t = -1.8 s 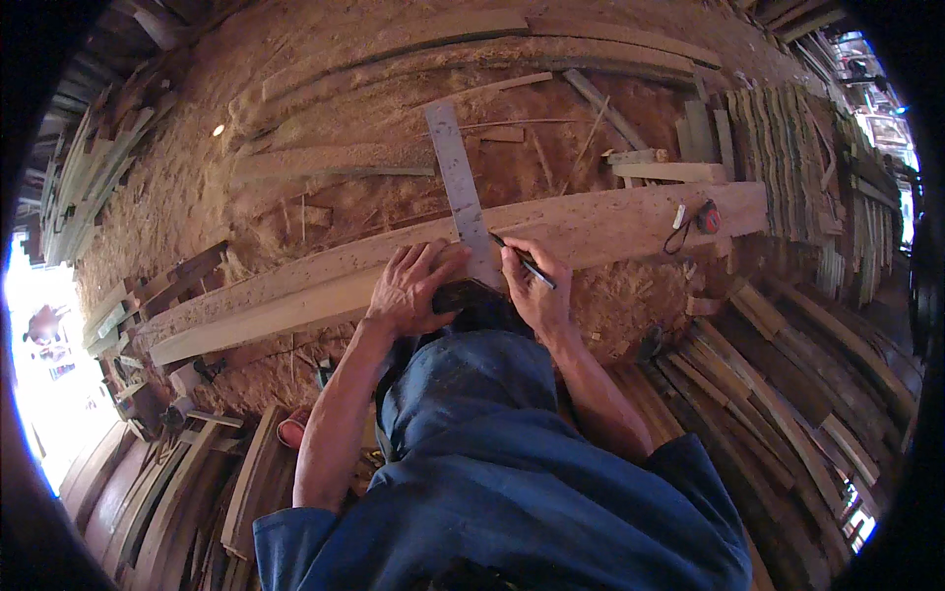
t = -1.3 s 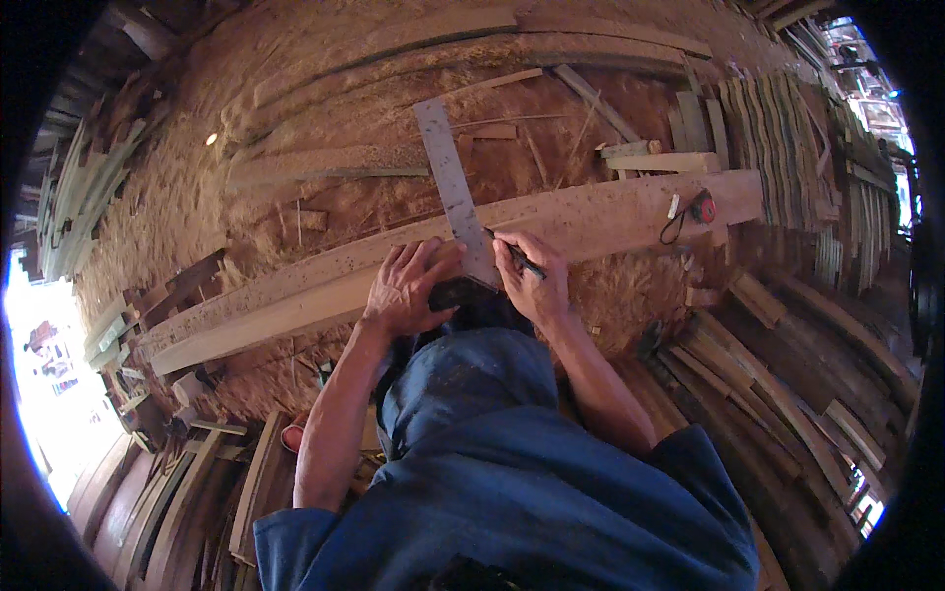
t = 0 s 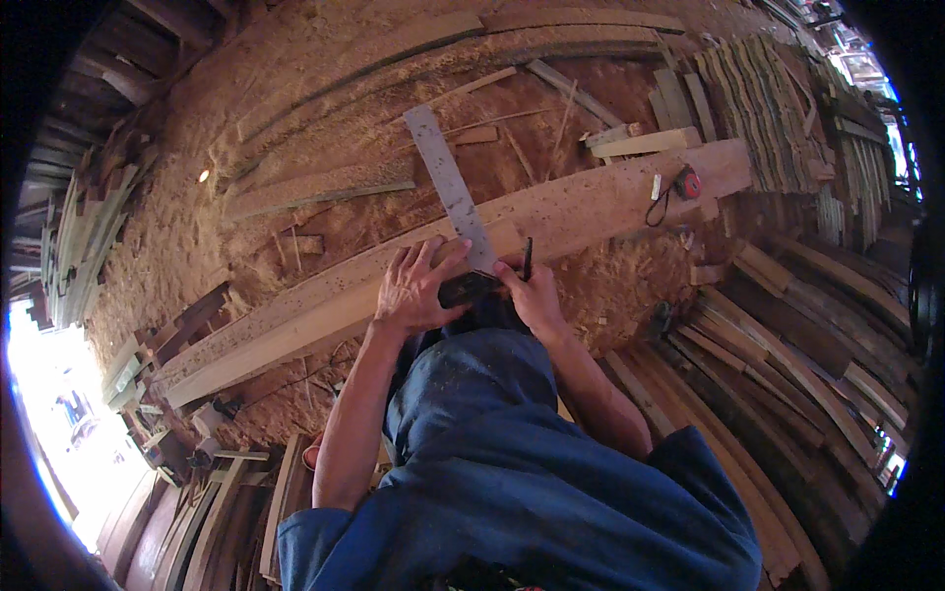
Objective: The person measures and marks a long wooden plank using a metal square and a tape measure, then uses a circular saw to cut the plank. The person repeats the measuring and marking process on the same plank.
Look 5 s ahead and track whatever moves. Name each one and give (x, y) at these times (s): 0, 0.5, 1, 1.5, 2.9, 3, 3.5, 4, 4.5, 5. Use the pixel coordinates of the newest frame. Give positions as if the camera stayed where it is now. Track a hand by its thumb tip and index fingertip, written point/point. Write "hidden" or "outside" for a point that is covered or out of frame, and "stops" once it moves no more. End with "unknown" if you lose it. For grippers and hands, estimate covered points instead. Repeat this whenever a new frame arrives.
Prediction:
metal try square with black handle: (453, 197) (452, 196) (453, 195) (453, 196) (591, 188) stops
black marking pen: (527, 259) (527, 256) (530, 241) (531, 240) hidden hidden hidden hidden (456, 303) (522, 256)
red and black tape measure: (688, 183) (688, 183) (688, 183) (688, 183) (688, 183) (688, 183) (691, 185) (562, 270) (397, 345) (330, 377)
left hand: (465, 307)/(468, 242) (465, 306)/(467, 242) (461, 304)/(466, 243) (461, 307)/(468, 244) (425, 260)/(423, 234) (423, 261)/(422, 237) (411, 261)/(409, 236) (497, 309)/(495, 259) (430, 339)/(399, 314) (360, 363)/(345, 369)
right hand: (498, 263)/(496, 264) (498, 261)/(495, 265) (518, 229)/(514, 232) (517, 233)/(516, 236) (633, 220)/(650, 220) (668, 196)/(693, 202) (678, 186)/(703, 185) (589, 297)/(573, 257) (425, 327)/(426, 303) (497, 289)/(504, 275)

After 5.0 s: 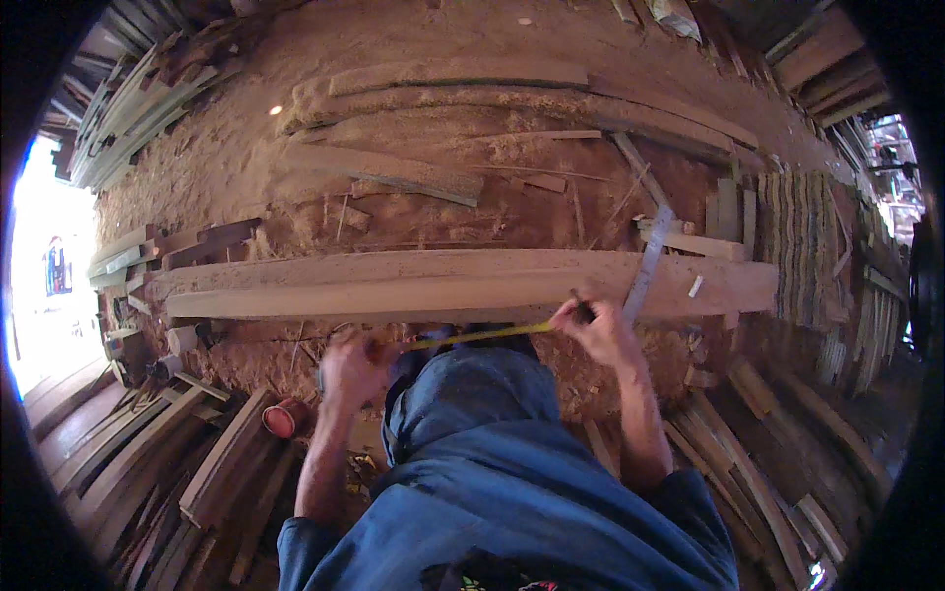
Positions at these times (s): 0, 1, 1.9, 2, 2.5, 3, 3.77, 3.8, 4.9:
black marking pen: (582, 307) (560, 278) (558, 275) (558, 275) (558, 273) (557, 272) (555, 275) stops
red and black tape measure: (372, 352) (313, 304) stops
left hand: (397, 349)/(377, 349) (330, 308)/(309, 306) stops
right hand: (551, 327)/(560, 318) (546, 290)/(563, 283) (548, 287)/(565, 285) (547, 288)/(564, 286) (549, 289)/(561, 284) (547, 288)/(565, 287) (546, 291)/(564, 287) (546, 288)/(564, 284) (547, 283)/(553, 275)

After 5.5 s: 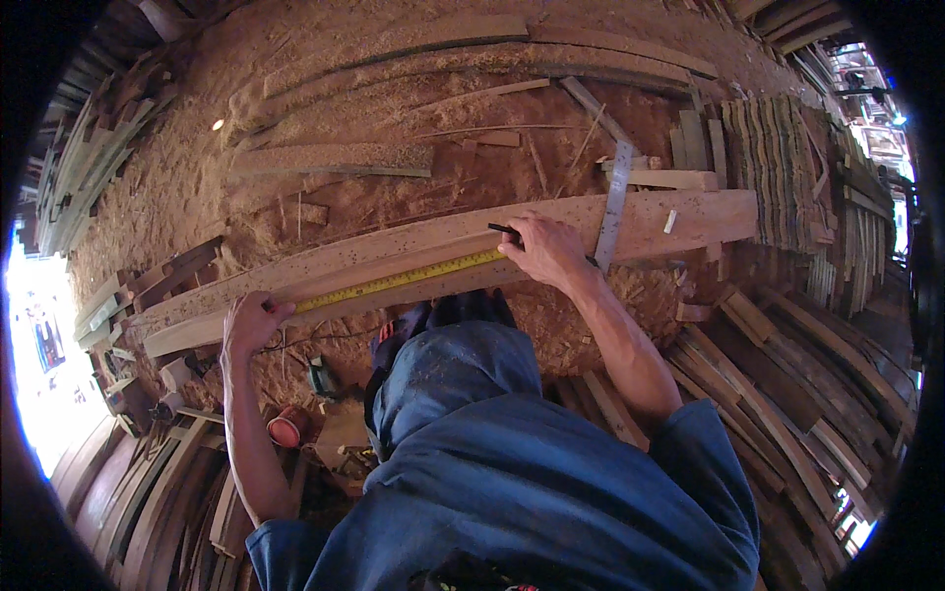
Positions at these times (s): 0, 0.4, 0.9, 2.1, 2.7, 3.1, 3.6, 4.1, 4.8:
black marking pen: (505, 230) (520, 222) (537, 221) (581, 211) (593, 200) (601, 193) (598, 199) (343, 233) (171, 325)
red and black tape measure: (270, 306) (280, 311) (232, 331) (149, 349) (160, 335) (164, 334) (164, 331) (174, 325) (159, 341)
left hand: (289, 310)/(269, 312) (303, 309)/(287, 309) (245, 332)/(232, 332) (157, 349)/(152, 351) (166, 339)/(167, 333) (163, 338)/(163, 333) (164, 337)/(164, 333) (174, 326)/(174, 322) (155, 342)/(161, 336)
right hand: (504, 246)/(514, 238) (511, 248)/(514, 219) (529, 243)/(539, 227) (578, 231)/(577, 203) (595, 212)/(595, 185) (598, 207)/(596, 166) (585, 213)/(597, 188) (318, 216)/(330, 226) (160, 325)/(171, 325)

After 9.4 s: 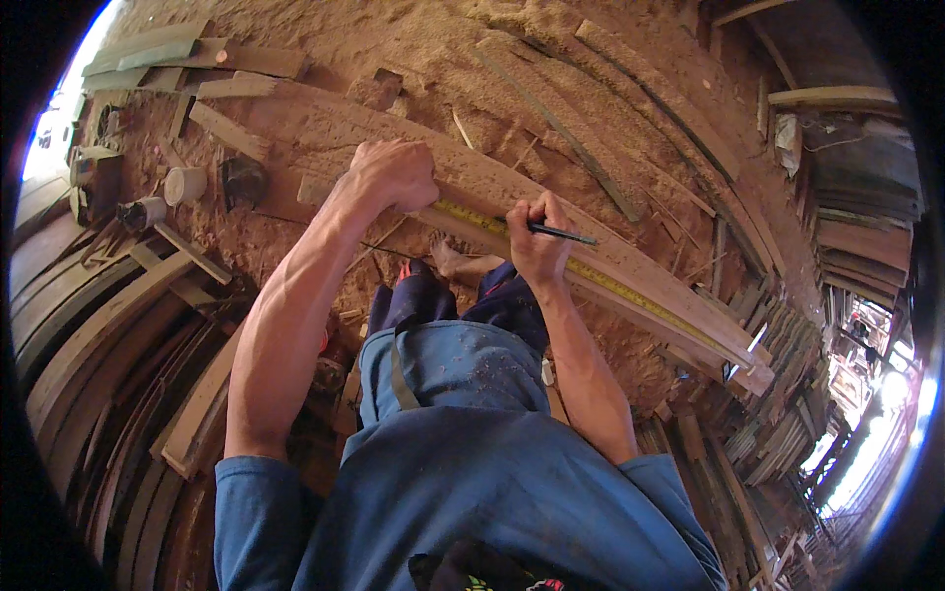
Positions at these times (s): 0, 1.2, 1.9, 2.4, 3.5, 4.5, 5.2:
black marking pen: (548, 229) (684, 350) hidden hidden hidden hidden hidden
red and black tape measure: (421, 197) (447, 316) (498, 323) (513, 308) (554, 265) (560, 261) (532, 309)
left hand: (413, 193)/(408, 188) (467, 327)/(444, 322) (502, 290)/(500, 284) (439, 232)/(444, 219) (435, 181)/(422, 179) (440, 180)/(433, 182) (528, 263)/(529, 252)
right hand: (517, 199)/(533, 221) (707, 333)/(696, 314) (474, 346)/(506, 282) (504, 327)/(509, 265) (546, 283)/(552, 232) (550, 283)/(554, 229) (516, 330)/(545, 271)

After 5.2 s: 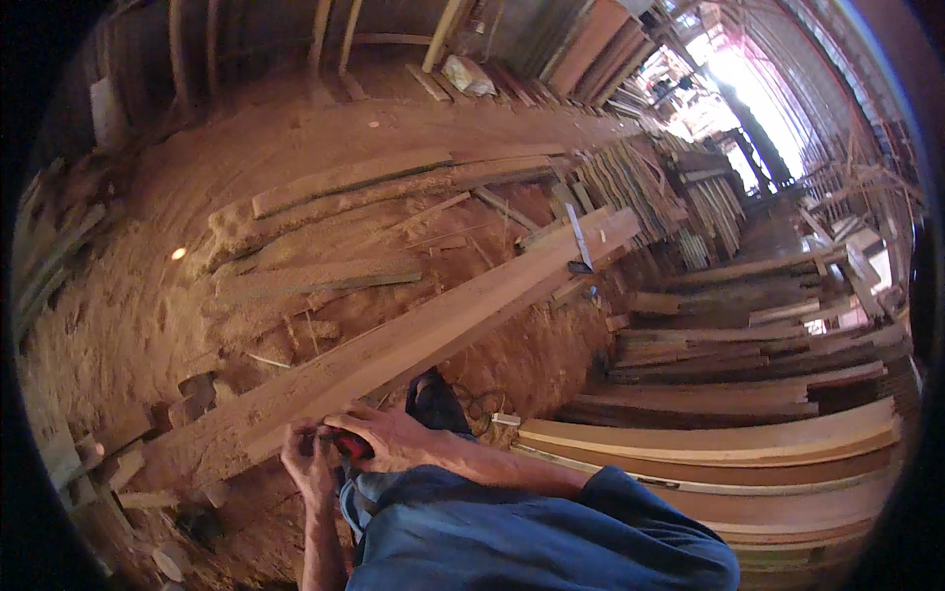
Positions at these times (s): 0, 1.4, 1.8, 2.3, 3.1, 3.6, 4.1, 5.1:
black marking pen: hidden (572, 258) (573, 256) (573, 257) (573, 255) (572, 256) (572, 256) (547, 277)
red and black tape measure: (349, 443) (451, 328) (455, 324) (456, 320) (454, 323) (442, 332) (432, 340) (505, 340)
left hand: (315, 426)/(311, 420) (448, 332)/(427, 350) (440, 339)/(418, 356) (435, 339)/(413, 355) (436, 339)/(415, 353) (438, 335)/(415, 351) (441, 334)/(418, 347) (513, 325)/(506, 333)
right hand: (359, 462)/(328, 419) (564, 256)/(564, 262) (565, 255)/(564, 261) (565, 255)/(564, 259) (565, 253)/(563, 259) (564, 255)/(562, 258) (563, 253)/(561, 258) (550, 292)/(530, 265)

